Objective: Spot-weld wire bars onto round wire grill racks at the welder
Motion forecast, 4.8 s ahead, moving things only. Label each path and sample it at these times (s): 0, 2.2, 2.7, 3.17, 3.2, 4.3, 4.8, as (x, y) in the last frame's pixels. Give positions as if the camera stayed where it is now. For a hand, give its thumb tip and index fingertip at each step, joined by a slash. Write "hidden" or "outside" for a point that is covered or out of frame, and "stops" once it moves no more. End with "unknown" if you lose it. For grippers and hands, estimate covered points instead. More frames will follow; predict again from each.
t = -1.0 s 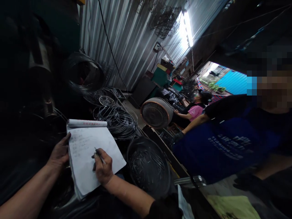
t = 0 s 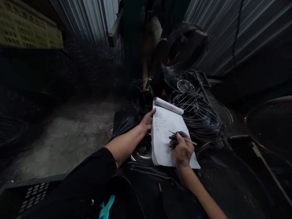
white paper notepad: (171, 133) hidden (164, 131) (165, 132) (167, 132) (170, 132) (170, 133)
thin pen: (182, 137) (185, 132) (185, 134) (185, 136) (187, 137) (180, 139) (180, 139)
right hand: (176, 132)/(177, 133) (185, 129)/(181, 129) (185, 131)/(182, 131) (184, 133)/(183, 133) (184, 133)/(182, 133) (174, 135)/(176, 135) (174, 134)/(176, 135)

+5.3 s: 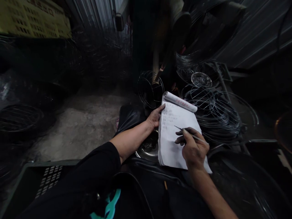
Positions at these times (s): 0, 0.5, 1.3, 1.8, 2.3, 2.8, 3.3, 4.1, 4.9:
thin pen: (189, 134) (183, 135) (182, 132) (185, 131) (183, 135) (182, 135) stops
left hand: (165, 107)/(174, 109) (166, 107)/(175, 109) (168, 105)/(178, 109) (171, 107)/(175, 102) (169, 110)/(171, 104) stops
right hand: (183, 129)/(184, 129) (178, 130)/(178, 132) (181, 130)/(177, 129) (183, 127)/(178, 127) (179, 131)/(179, 132) (178, 131)/(178, 132) (176, 132)/(176, 132) stops

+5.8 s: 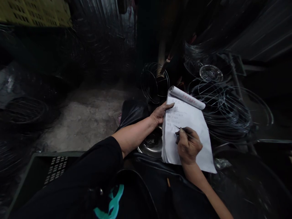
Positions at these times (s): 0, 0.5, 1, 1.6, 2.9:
white paper notepad: (186, 128) (186, 128) (192, 130) (279, 183) outside
thin pen: (185, 131) (187, 132) (260, 157) hidden hidden
left hand: (175, 106)/(177, 101) (174, 106)/(176, 101) (181, 101)/(184, 97) outside outside
right hand: (181, 129)/(180, 131) (183, 129)/(183, 130) (246, 140)/(250, 139) outside outside

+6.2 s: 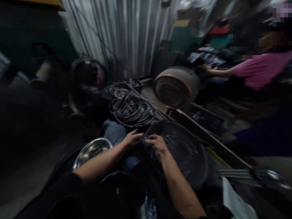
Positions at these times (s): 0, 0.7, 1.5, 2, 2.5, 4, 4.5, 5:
thin pen: hidden (164, 131) (161, 137) (161, 137) (154, 139) hidden hidden hidden
small clear plastic sleeve: (144, 140) (148, 142) (149, 143) (149, 143) (148, 142) (168, 137) hidden hidden
left hand: (143, 136)/(141, 128) (147, 143)/(147, 142) (147, 144)/(147, 142) (147, 144)/(147, 142) (147, 144)/(148, 142) (142, 134)/(142, 131) (135, 128)/(135, 125) (78, 128)/(79, 125)
right hand: (145, 135)/(147, 138) (161, 129)/(160, 130) (158, 132)/(161, 132) (159, 131)/(162, 132) (153, 134)/(155, 134) (170, 134)/(167, 127) unknown

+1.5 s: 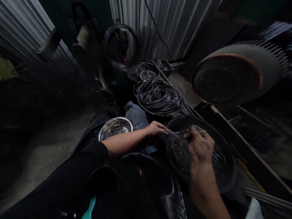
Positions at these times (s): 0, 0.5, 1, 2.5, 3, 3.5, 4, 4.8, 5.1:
thin pen: (192, 132) (192, 132) (180, 132) hidden hidden hidden hidden hidden hidden
small clear plastic sleeve: (172, 134) (172, 134) (171, 133) (201, 135) hidden hidden hidden hidden hidden
left hand: (170, 134)/(169, 132) (170, 135)/(169, 132) (170, 135)/(171, 132) (168, 123)/(166, 120) (161, 115)/(161, 111) (105, 102)/(106, 99) (95, 123)/(94, 118) (105, 107)/(99, 99) (108, 105)/(100, 97)
right hand: (190, 126)/(193, 127) (192, 125)/(194, 127) (182, 126)/(183, 127) (204, 132)/(203, 123) unknown

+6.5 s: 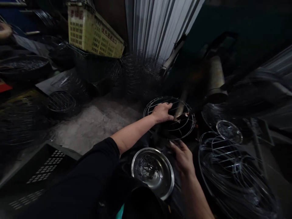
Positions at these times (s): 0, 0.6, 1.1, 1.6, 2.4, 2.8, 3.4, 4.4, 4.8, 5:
round wire grill rack: (169, 116) (168, 114) (176, 110) (177, 111) (176, 109) (177, 107) (178, 105) (178, 105) (180, 106) (180, 107)
short wire piece: hidden hidden hidden hidden (185, 126) (184, 124) (186, 120) (187, 117) (189, 118) (188, 121)
left hand: (172, 118)/(173, 105) (162, 119)/(167, 113) (166, 114)/(171, 106) (163, 114)/(169, 107) (163, 113)/(169, 106) (164, 110)/(171, 104) (165, 106)/(173, 101) (165, 104)/(172, 100) (166, 105)/(172, 101) (166, 105)/(174, 102)
right hand: (170, 141)/(172, 138) (154, 163)/(153, 156) (153, 167)/(149, 165) (197, 178)/(188, 179) (185, 125)/(184, 124) (184, 125)/(185, 125) (186, 120)/(188, 120) (187, 117)/(190, 117) (188, 117)/(190, 117) (191, 121)/(192, 119)

